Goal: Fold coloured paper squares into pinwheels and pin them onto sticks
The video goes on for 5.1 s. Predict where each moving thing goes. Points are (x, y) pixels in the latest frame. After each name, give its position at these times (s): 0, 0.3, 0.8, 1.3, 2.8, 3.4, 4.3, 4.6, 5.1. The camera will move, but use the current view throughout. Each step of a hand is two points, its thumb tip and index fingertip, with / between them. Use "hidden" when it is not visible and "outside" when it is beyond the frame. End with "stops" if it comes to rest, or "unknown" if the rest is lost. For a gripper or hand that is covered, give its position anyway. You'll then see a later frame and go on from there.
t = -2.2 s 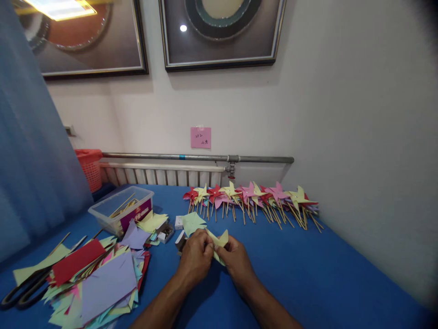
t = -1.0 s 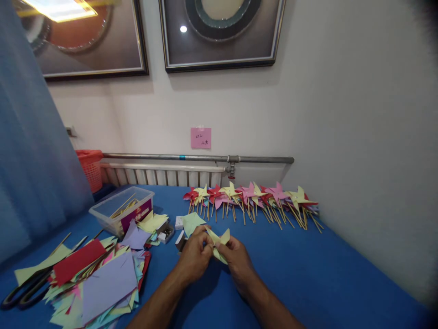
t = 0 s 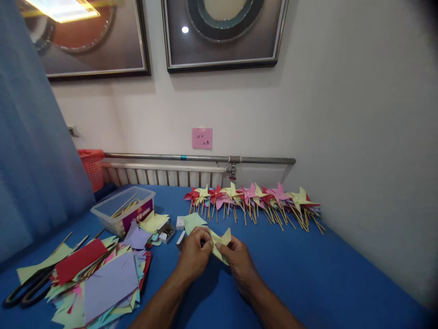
left hand: (210, 243)/(210, 247) (210, 245)/(211, 248) (210, 244)/(211, 249) (210, 244)/(210, 247) (214, 244)/(209, 247) (215, 246)/(214, 248) (216, 246)/(211, 250) (213, 235)/(209, 243) (181, 220)/(184, 225)
right hand: (214, 241)/(214, 237) (214, 242)/(214, 236) (213, 243)/(213, 239) (214, 242)/(215, 240) (213, 244)/(214, 241) (213, 245)/(212, 239) (213, 244)/(214, 241) (215, 244)/(218, 241) (221, 237)/(223, 234)

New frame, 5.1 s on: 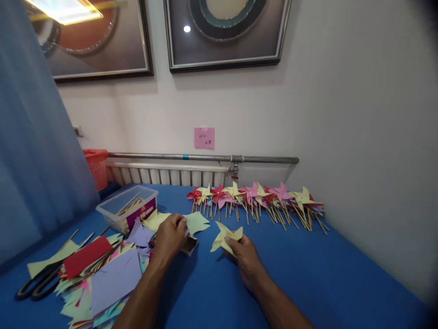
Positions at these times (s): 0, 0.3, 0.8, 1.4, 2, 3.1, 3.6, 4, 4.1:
pale yellow paper pinwheel: (225, 239) (224, 239) (223, 240) (221, 242) (219, 244) (216, 247) stops
small open box of pins: (189, 245) (194, 241) (184, 240) (177, 238) stops
left hand: (184, 218)/(186, 223) (196, 244)/(197, 235) (178, 234)/(182, 227) (206, 230)/(207, 239) (213, 234)/(208, 238) unknown
right hand: (223, 235)/(225, 232) (223, 236)/(224, 233) (221, 238)/(223, 236) (219, 239)/(219, 235) (216, 242)/(217, 239) (216, 246)/(216, 242) stops

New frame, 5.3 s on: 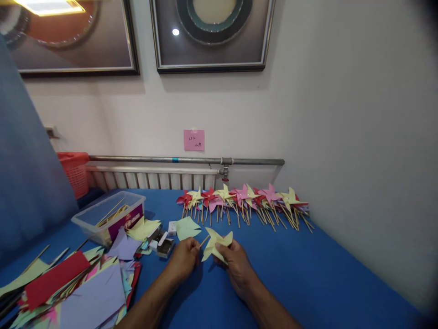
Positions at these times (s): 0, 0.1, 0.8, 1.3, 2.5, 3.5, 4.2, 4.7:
left hand: (200, 246)/(200, 253) (201, 248)/(201, 254) (208, 251)/(207, 258) (210, 251)/(207, 259) (203, 254)/(206, 261) stops

